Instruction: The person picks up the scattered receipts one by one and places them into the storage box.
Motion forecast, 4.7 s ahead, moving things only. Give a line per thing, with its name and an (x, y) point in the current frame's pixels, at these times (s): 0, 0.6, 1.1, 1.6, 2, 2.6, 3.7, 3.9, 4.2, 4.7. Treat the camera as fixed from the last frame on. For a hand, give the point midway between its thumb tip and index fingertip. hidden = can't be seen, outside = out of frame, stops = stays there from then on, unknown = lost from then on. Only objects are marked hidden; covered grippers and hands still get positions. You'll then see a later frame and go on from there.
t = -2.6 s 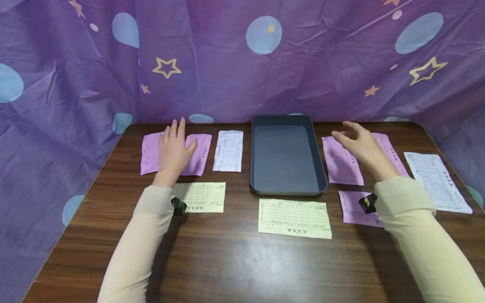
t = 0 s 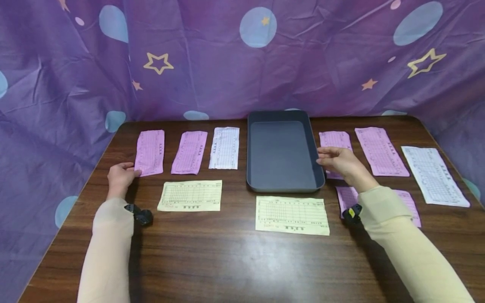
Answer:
pink receipt: (150, 152) (151, 145) (167, 132) (204, 130) (236, 135) (269, 144) (286, 157) (288, 158) stops
left hand: (147, 167) (149, 157) (165, 147) (198, 146) (228, 149) (260, 155) (277, 161) stops

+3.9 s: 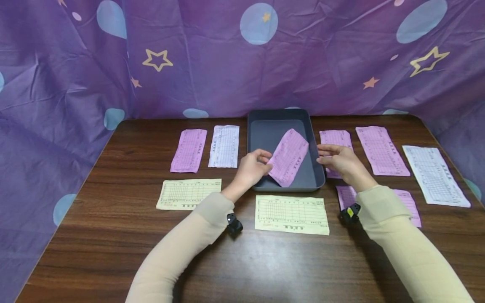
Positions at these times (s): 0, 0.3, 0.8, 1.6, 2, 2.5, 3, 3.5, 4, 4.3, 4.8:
left hand: (278, 161) (279, 162) (278, 162) (257, 151) (223, 144) (189, 149) (178, 154) (178, 159) (182, 161) (180, 164) (181, 165)

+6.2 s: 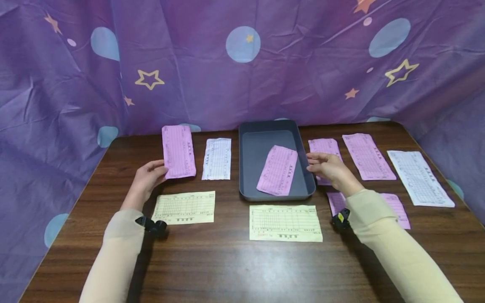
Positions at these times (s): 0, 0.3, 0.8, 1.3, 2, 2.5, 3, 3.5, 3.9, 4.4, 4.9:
pink receipt: (179, 151) (187, 147) (226, 147) (260, 153) (279, 162) (280, 166) (278, 168) stops
left hand: (176, 165) (186, 161) (219, 161) (251, 163) (267, 169) (270, 171) (272, 171) (270, 169) (254, 160) (229, 159) (214, 162)

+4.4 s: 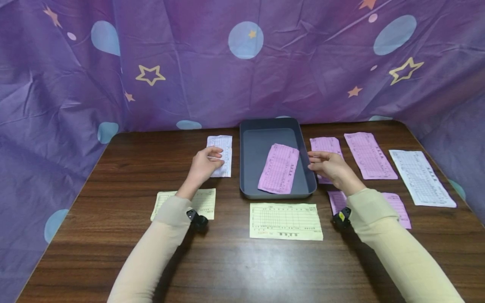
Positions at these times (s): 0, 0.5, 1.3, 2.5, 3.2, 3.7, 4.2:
white receipt: (222, 154) (222, 154) (218, 157) (219, 157) (213, 150) (215, 131) (241, 132)
left hand: (230, 157) (214, 160) (214, 164) (209, 165) (206, 159) (210, 147) (233, 149)

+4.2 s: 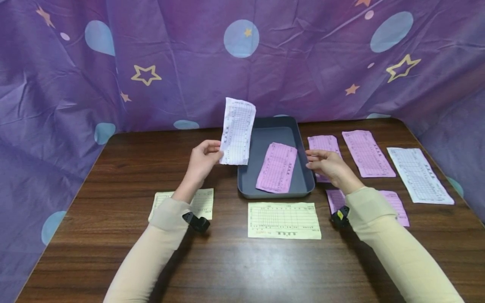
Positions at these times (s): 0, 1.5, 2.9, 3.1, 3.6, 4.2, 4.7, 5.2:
white receipt: (237, 131) (273, 159) (276, 164) stops
left hand: (230, 149) (267, 168) (258, 162) (246, 159) (218, 167) (210, 176) (209, 182) (208, 188)

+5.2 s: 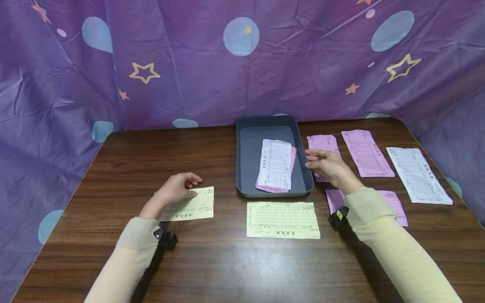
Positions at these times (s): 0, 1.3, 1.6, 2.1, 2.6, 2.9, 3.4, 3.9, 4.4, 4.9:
yellow receipt: (185, 205) (196, 198) (199, 193) (206, 174) (213, 161) (226, 158) (250, 156) (262, 158) (268, 162) (274, 164)
left hand: (207, 187) (213, 180) (209, 172) (201, 157) (203, 148) (216, 145) (239, 143) (252, 145) (258, 147) (260, 148)

